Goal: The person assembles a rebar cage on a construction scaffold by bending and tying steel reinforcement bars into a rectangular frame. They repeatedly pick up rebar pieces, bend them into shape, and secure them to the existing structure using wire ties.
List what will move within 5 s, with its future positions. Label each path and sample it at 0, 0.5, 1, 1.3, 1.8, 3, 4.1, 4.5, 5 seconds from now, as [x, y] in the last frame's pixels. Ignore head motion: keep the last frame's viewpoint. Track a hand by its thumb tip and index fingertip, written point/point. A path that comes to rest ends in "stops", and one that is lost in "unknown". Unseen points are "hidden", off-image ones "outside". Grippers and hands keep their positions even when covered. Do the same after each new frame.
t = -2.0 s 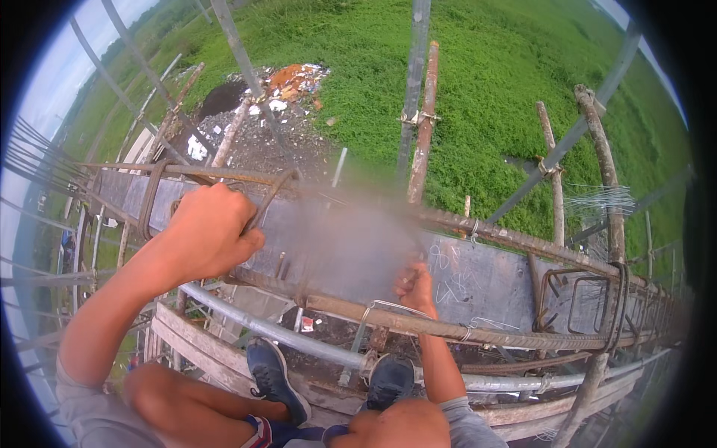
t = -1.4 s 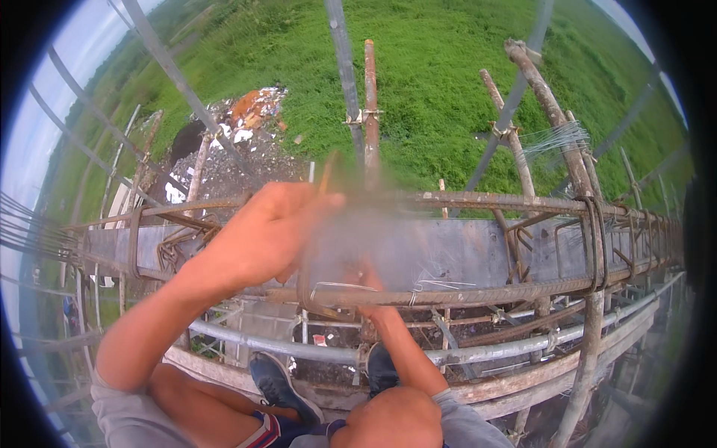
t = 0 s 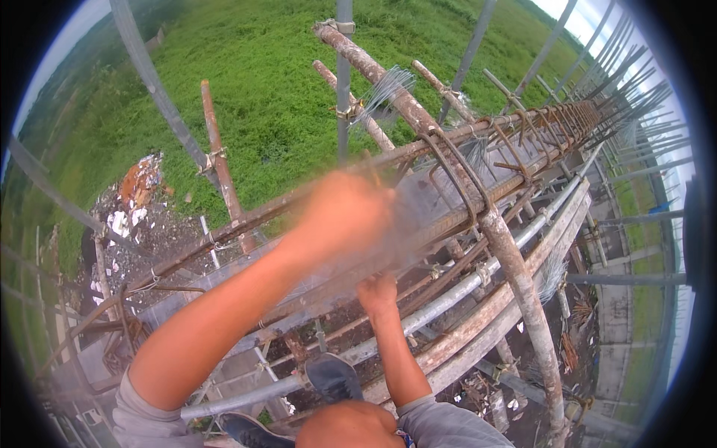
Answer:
rectangular rebar stirrup: [392, 218] [440, 182] stops
rectangular rebar stirrup: hidden [138, 331] [130, 336] [132, 340] [189, 300] [419, 193] stops
rectangular rebar stirrup: hidden hidden hidden hidden hidden hidden [96, 350] [156, 298] [196, 289]
left hand: [391, 196]/[375, 209] [184, 222]/[147, 242] [139, 319]/[132, 332] [146, 307]/[146, 326] [171, 267]/[173, 297] [182, 217]/[180, 181] [88, 342]/[86, 352] [126, 264]/[125, 301] [158, 249]/[167, 284]
right hand: [378, 263]/[374, 262] [297, 286]/[279, 290] [211, 325]/[210, 339] [236, 313]/[232, 322] [281, 307]/[275, 316] [405, 254]/[403, 244] [314, 285]/[299, 286] [234, 312]/[219, 327] [246, 315]/[240, 322]

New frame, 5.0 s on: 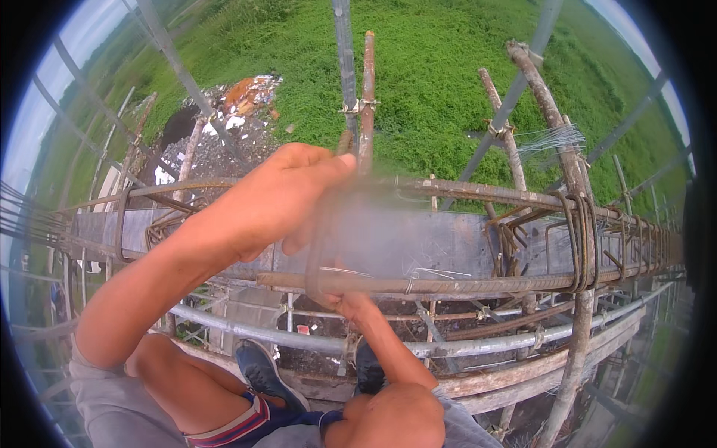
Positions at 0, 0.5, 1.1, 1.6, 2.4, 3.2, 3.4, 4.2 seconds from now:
rectangular rebar stirrup: [334, 218] [539, 243] stops
rectangular rebar stirrup: hidden hidden [159, 225] [293, 225] [482, 244] stops
bunch of rebar stirrups: [131, 226] [131, 226] [131, 226] [131, 226] hidden [162, 219] [202, 224] [333, 234]
left hand: [349, 161]/[332, 201] [485, 143]/[419, 148] [152, 218]/[142, 230] [299, 165]/[267, 207] [344, 160]/[303, 169] [144, 190]/[148, 216] [174, 186]/[186, 213] [326, 182]/[340, 205]
right hand: [335, 263]/[325, 267] [472, 294]/[448, 286] [383, 254]/[355, 258] [325, 257]/[308, 257] [477, 275]/[465, 268] [360, 270]/[335, 268] [300, 259]/[282, 266] [350, 274]/[337, 283]

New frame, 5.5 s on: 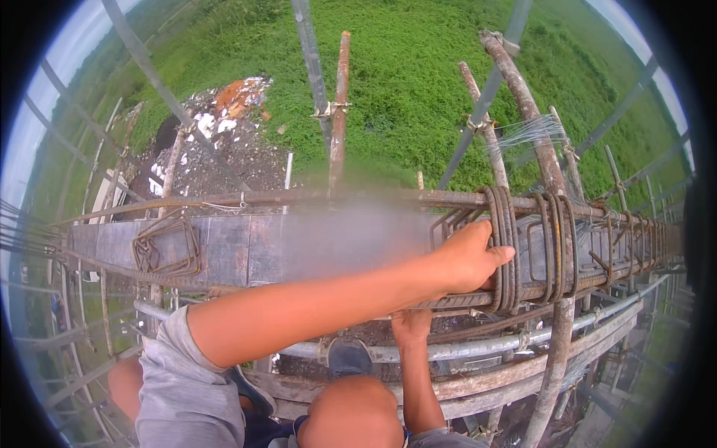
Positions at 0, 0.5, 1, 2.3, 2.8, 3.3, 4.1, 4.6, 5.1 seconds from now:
rectangular rebar stirrup: [168, 244] [168, 244] [168, 244] [160, 237] [148, 277] [124, 336] [142, 322] [140, 313] [139, 295]
left hand: [509, 247]/[498, 249] [116, 296]/[118, 304] [160, 272]/[151, 276] [135, 243]/[141, 245] [155, 313]/[139, 296] [127, 373]/[133, 368] [155, 373]/[159, 365] [158, 367]/[162, 365] [141, 352]/[146, 362]
right hand: [425, 294]/[415, 283] [278, 385]/[264, 356] [189, 324]/[185, 307] [170, 220]/[170, 211] [151, 284]/[160, 280] [114, 296]/[112, 287] [121, 314]/[119, 296] [112, 305]/[112, 282] [113, 201]/[158, 209]

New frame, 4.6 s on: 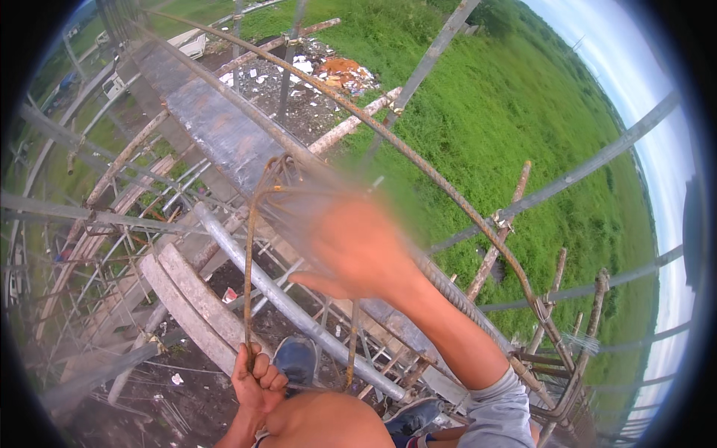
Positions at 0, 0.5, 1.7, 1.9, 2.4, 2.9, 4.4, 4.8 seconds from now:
rectangular rebar stirrup: [303, 286] [316, 262] [330, 188] [326, 187] [338, 172] [367, 111] [473, 275] [442, 278]
left hand: [235, 345]/[251, 349] [242, 326]/[257, 352] [237, 216]/[259, 227] [261, 202]/[249, 192] [261, 203]/[229, 187] [288, 127]/[271, 138] [489, 210]/[473, 202] [393, 315]/[401, 295]
right hand: [304, 265]/[327, 229] [441, 162]/[425, 204] [444, 166]/[434, 188] [440, 164]/[433, 184] [401, 83]/[396, 107] [445, 75]/[441, 97] [493, 230]/[481, 203] [460, 257]/[467, 252]

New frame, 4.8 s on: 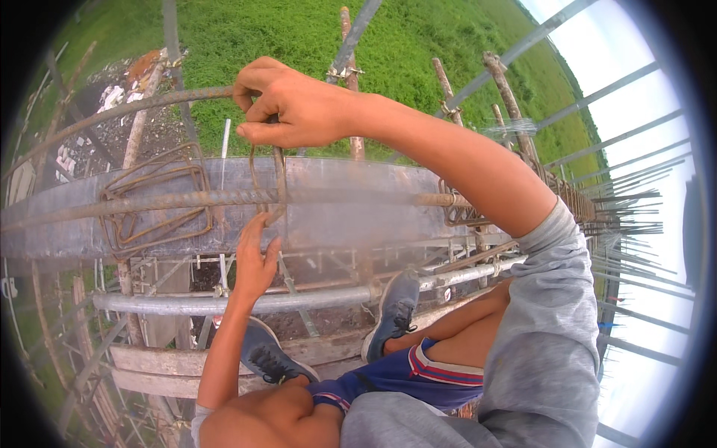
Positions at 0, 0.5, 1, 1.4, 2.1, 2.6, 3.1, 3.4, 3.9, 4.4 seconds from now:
rectangular rebar stirrup: [267, 174] [331, 167] [217, 185] [198, 196] [302, 167] [240, 131] [102, 190] stops
rectangular rebar stirrup: [155, 205] [155, 205] [155, 205] [145, 214] [170, 309] [196, 318] [189, 325] [192, 311] [82, 302] [173, 409]
left hand: [275, 240]/[266, 217] [328, 236]/[331, 220] [119, 236]/[106, 234] [97, 225]/[106, 220] [107, 318]/[123, 310] [133, 324]/[151, 317] [119, 309]/[142, 307] [132, 368]/[142, 325] unknown
right hand: [243, 144]/[263, 129] [335, 126]/[361, 131] [218, 106]/[239, 103] [122, 110]/[137, 108] [321, 116]/[373, 130] [223, 90]/[247, 122] [98, 236]/[138, 210] [134, 272]/[153, 239] [171, 145]/[176, 180] [160, 321]/[150, 255]

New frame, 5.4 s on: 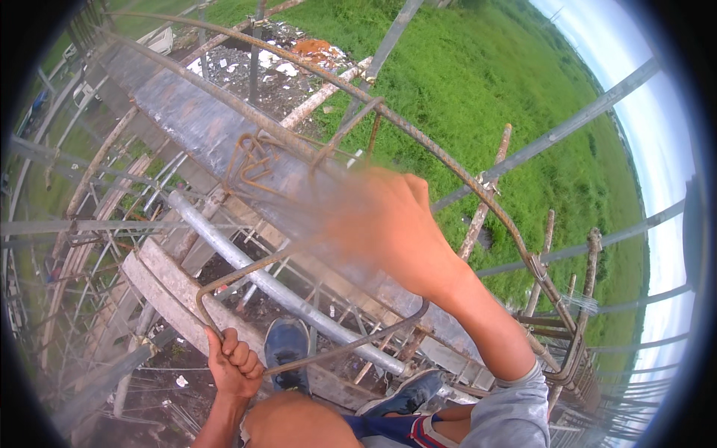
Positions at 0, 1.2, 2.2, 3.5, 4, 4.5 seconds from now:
rectangular rebar stirrup: [344, 151] [344, 151] [344, 151] [401, 208] [461, 263] [508, 291]
rectangular rebar stirrup: [314, 302] [346, 237] [421, 198] [411, 216] [466, 272] [509, 300]
left hand: [201, 327]/[224, 353] [227, 295]/[264, 332] [428, 160]/[406, 198] [369, 252]/[362, 232] [415, 309]/[415, 296] [464, 339]/[462, 328]
right hand: [361, 236]/[345, 207] [461, 135]/[441, 150] [521, 133]/[508, 124] [435, 198]/[410, 188] [511, 268]/[507, 262] [556, 300]/[548, 290]

